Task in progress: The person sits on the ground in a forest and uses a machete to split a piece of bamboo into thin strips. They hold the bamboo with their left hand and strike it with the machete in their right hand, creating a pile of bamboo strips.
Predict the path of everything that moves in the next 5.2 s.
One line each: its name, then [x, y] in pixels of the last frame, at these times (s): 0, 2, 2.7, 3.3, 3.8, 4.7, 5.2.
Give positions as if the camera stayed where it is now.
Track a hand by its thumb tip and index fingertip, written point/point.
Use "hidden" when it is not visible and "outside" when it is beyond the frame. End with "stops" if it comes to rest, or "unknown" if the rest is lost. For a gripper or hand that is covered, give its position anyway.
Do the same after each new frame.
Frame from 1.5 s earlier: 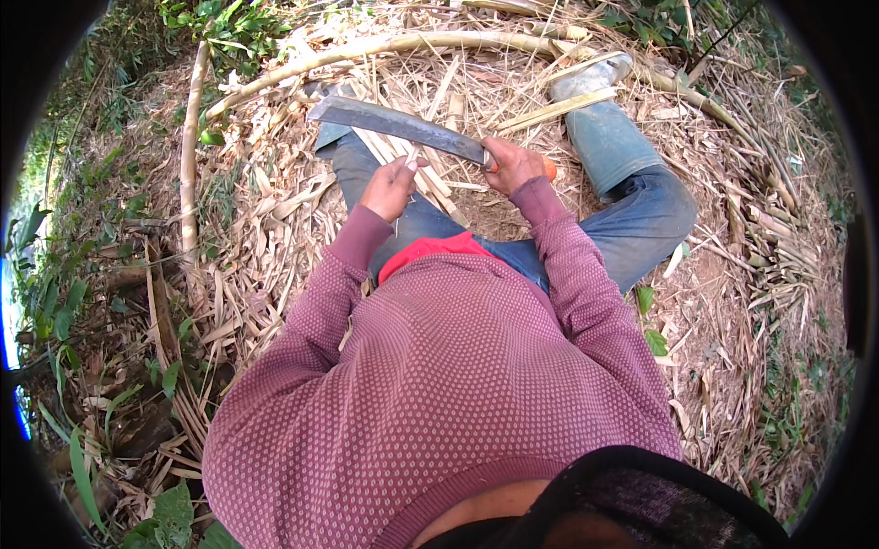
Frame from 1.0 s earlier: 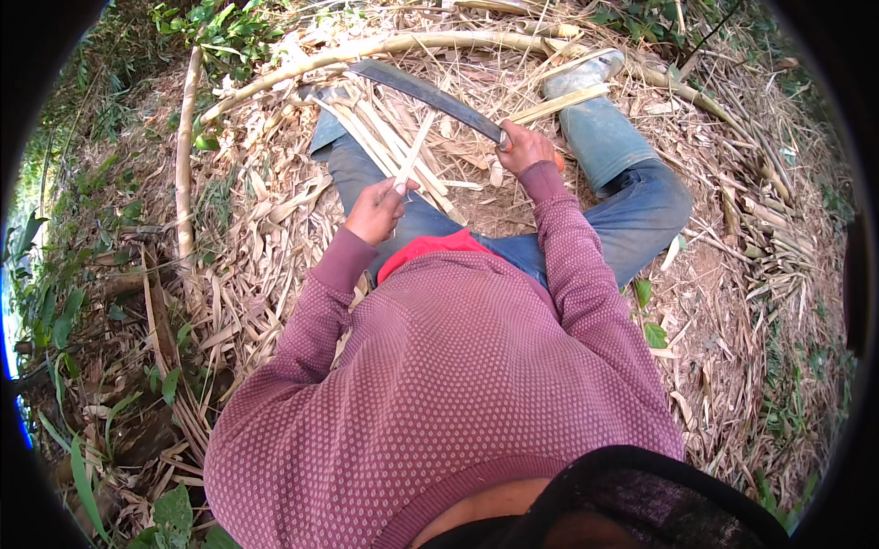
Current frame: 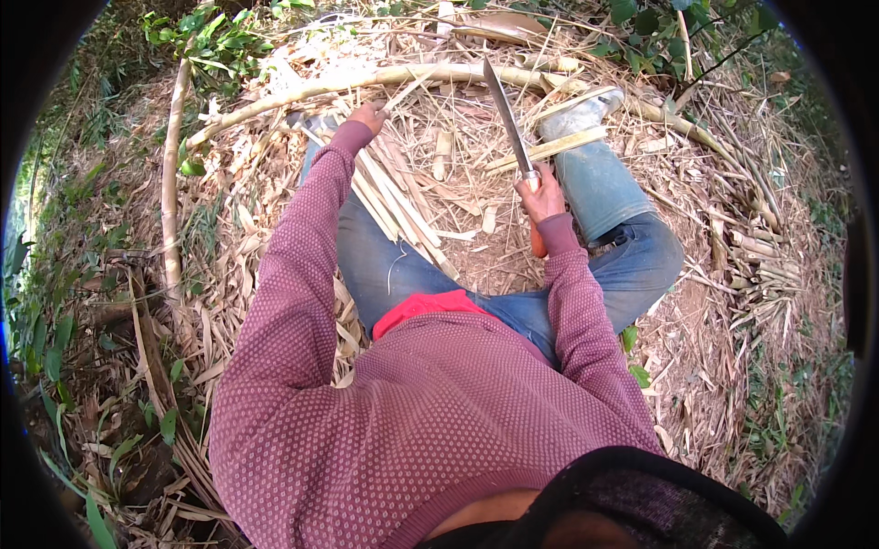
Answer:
machete with orange handle: [514, 137] [487, 126] [543, 127] [456, 172] [528, 118] [474, 171] [492, 152]
thin pale bamboo strip: [401, 95] [416, 99] [474, 180] [468, 149] [460, 201] [480, 153] [466, 172]
left hand: [387, 113]/[383, 109] [429, 118]/[440, 113] [418, 191]/[406, 200] [445, 191]/[457, 202] [442, 230]/[452, 243] [460, 183]/[464, 188] [449, 206]/[465, 198]
right hand: [520, 182]/[531, 165] [468, 166]/[475, 155] [545, 179]/[558, 154] [511, 219]/[520, 200] [551, 177]/[565, 168] [526, 217]/[536, 201] [547, 188]/[556, 178]

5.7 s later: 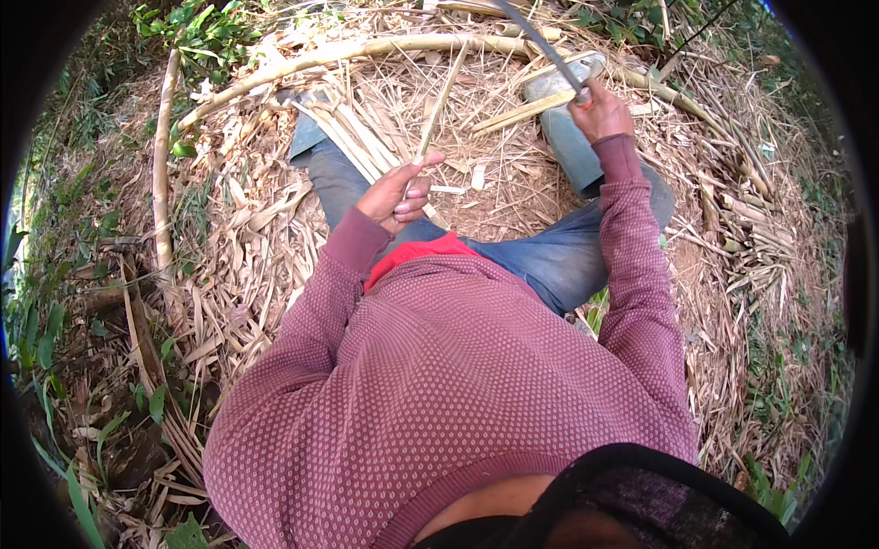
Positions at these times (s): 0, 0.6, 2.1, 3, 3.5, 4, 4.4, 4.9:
machete with orange handle: [549, 52] [507, 84] [528, 84] [513, 78] [541, 89] [489, 107] [530, 101] [547, 99]
thin pale bamboo strip: [433, 121] [453, 130] [471, 115] [499, 128] [531, 172] [486, 186] [508, 165] [508, 144]
left hand: [420, 163]/[442, 160] [432, 170]/[445, 171] [444, 154]/[447, 141] [451, 176]/[466, 186] [455, 160]/[457, 144] [469, 141]/[471, 138] [484, 142]/[498, 150] [492, 189]/[498, 192]
right hand: [574, 104]/[584, 97] [554, 128]/[558, 119] [572, 128]/[581, 119] [498, 141]/[517, 140] [528, 164]/[539, 155] [478, 183]/[488, 170] [500, 168]/[508, 159] [503, 131]/[516, 132]

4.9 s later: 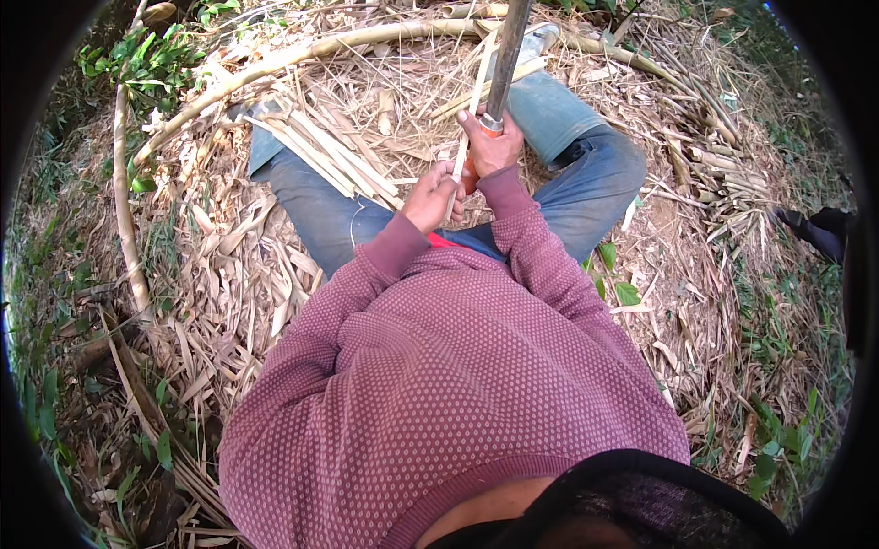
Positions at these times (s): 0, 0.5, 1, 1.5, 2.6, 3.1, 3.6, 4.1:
machete with orange handle: [503, 75] [433, 105] [419, 107] [463, 53] [425, 116] [497, 83] [436, 90] [430, 99]
thin pale bamboo strip: [468, 126] [433, 97] [422, 85] [399, 122] [407, 107] [410, 121] [368, 108] [401, 109]
left hand: [459, 174]/[465, 176] [427, 151]/[435, 153] [404, 146]/[410, 150] [385, 184]/[388, 191] [364, 169]/[374, 179] [364, 199]/[373, 210] [360, 156]/[384, 165] [389, 155]/[407, 160]
right hand: [462, 113]/[475, 113] [488, 155]/[498, 139] [493, 134]/[492, 119] [519, 95]/[526, 84] [477, 148]/[482, 136] [501, 127]/[510, 117] [477, 137]/[485, 126] [434, 143]/[446, 138]

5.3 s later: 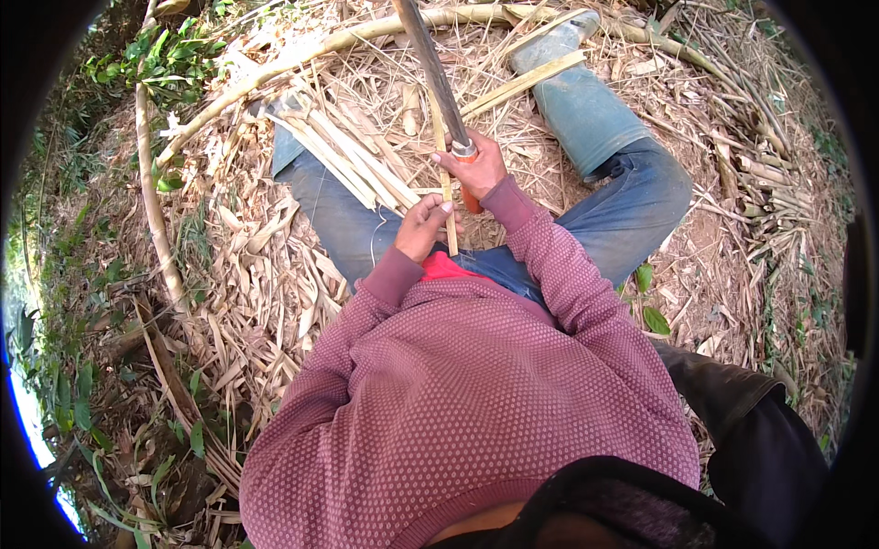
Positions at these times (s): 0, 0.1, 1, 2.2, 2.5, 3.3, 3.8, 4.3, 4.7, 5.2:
machete with orange handle: [441, 89] [438, 93] [559, 75] [431, 85] [424, 106] [523, 52] [402, 130] [448, 83] [492, 64] [390, 147]
thin pale bamboo strip: [444, 172] [430, 168] [354, 140] stops
flat yellowish bamboo strip: [522, 82] [522, 82] [506, 93] [467, 60] [462, 77] [409, 132] [425, 101] [416, 141] [395, 145] [398, 125]
narrow yellowish bamboo strip: [518, 91] [518, 91] [515, 97] [402, 261] stops
left hand: [448, 204]/[453, 205] [435, 197]/[438, 198] [492, 107]/[490, 99] [436, 91]/[441, 104] [431, 113]/[431, 132] [383, 188]/[399, 195] [407, 148]/[399, 145] [401, 185]/[394, 171] [370, 198]/[376, 197] [392, 168]/[400, 172]
right hand: [433, 157]/[444, 145] [433, 156]/[445, 145] [522, 108]/[533, 107] [482, 127]/[492, 115] [487, 127]/[493, 120] [530, 110]/[541, 103] [467, 156]/[469, 141] [500, 123]/[504, 114] [510, 116]/[519, 108] [458, 164]/[457, 151]

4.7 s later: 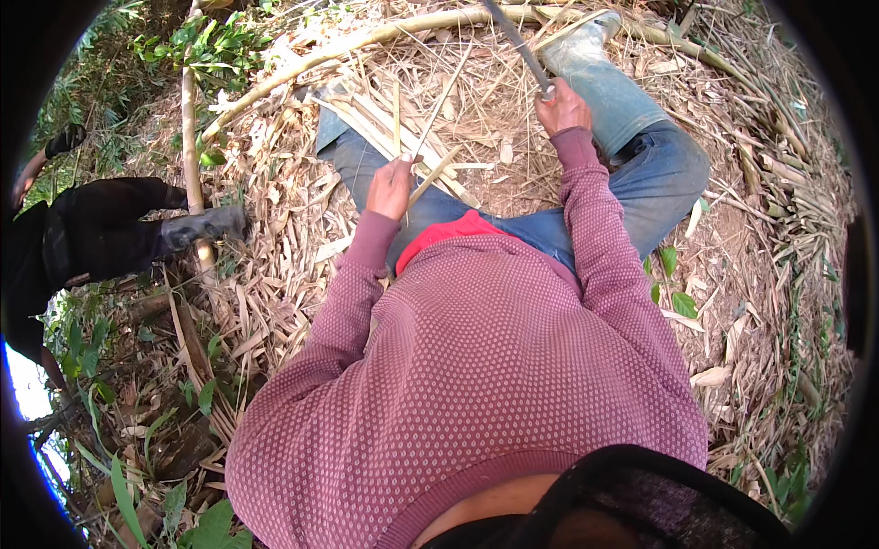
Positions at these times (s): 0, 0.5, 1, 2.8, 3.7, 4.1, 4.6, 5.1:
machete with orange handle: [525, 52] [431, 120] [448, 100] [498, 63] [483, 73] [416, 166] [427, 153] [443, 105]
flat yellowish bamboo strip: [437, 110] [440, 92] [435, 113] [400, 53] [379, 147] [410, 133] [412, 139] [408, 150]
left hand: [411, 160]/[416, 163] [432, 134]/[440, 138] [430, 155]/[437, 160] [394, 94]/[402, 95] [375, 200]/[381, 204] [403, 183]/[412, 190] [408, 190]/[416, 195] [399, 195]/[405, 197]
right hand: [542, 99]/[550, 93] [494, 140]/[493, 127] [507, 120]/[508, 109] [518, 117]/[531, 114] [506, 128]/[520, 121] [478, 166]/[476, 157] [487, 149]/[484, 139] [503, 132]/[506, 125]

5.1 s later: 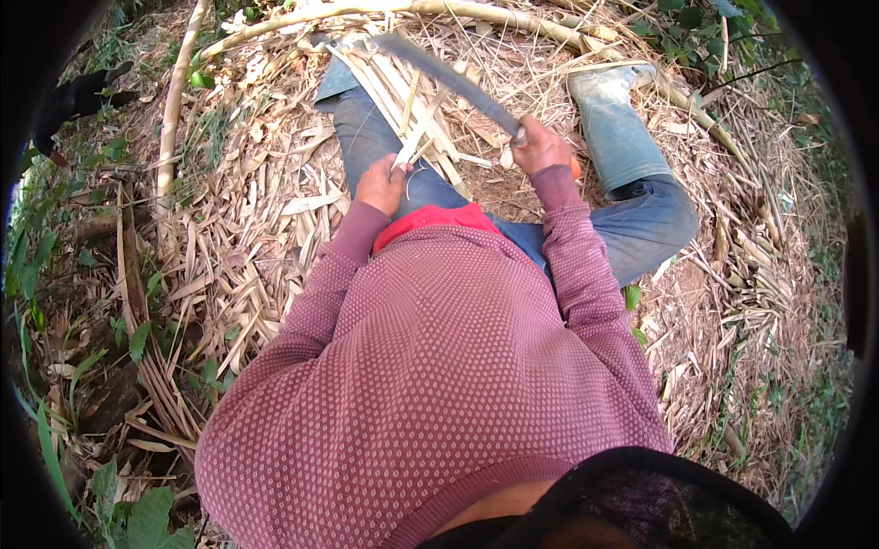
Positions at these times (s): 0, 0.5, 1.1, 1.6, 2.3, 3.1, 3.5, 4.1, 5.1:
machete with orange handle: [471, 93] [465, 96] [556, 92] [527, 72] [479, 74] [544, 67] [507, 69] [467, 87] [425, 119]
flat yellowish bamboo strip: [423, 125] [437, 128] [408, 127] [425, 56] [352, 71] [527, 59] [469, 88] [437, 140] [439, 91]
left hand: [399, 166]/[403, 170] [407, 173]/[410, 175] [375, 192]/[379, 193] [382, 98]/[387, 113] [363, 96]/[353, 88] [404, 145]/[385, 127] [408, 126]/[401, 99] [394, 126]/[396, 109] [412, 130]/[415, 142]
right hand: [519, 138]/[524, 132] [512, 138]/[517, 132] [549, 127]/[558, 123] [526, 123]/[540, 116] [455, 134]/[461, 124] [492, 124]/[505, 111] [502, 140]/[507, 127] [487, 163]/[483, 146] [480, 158]/[488, 138]

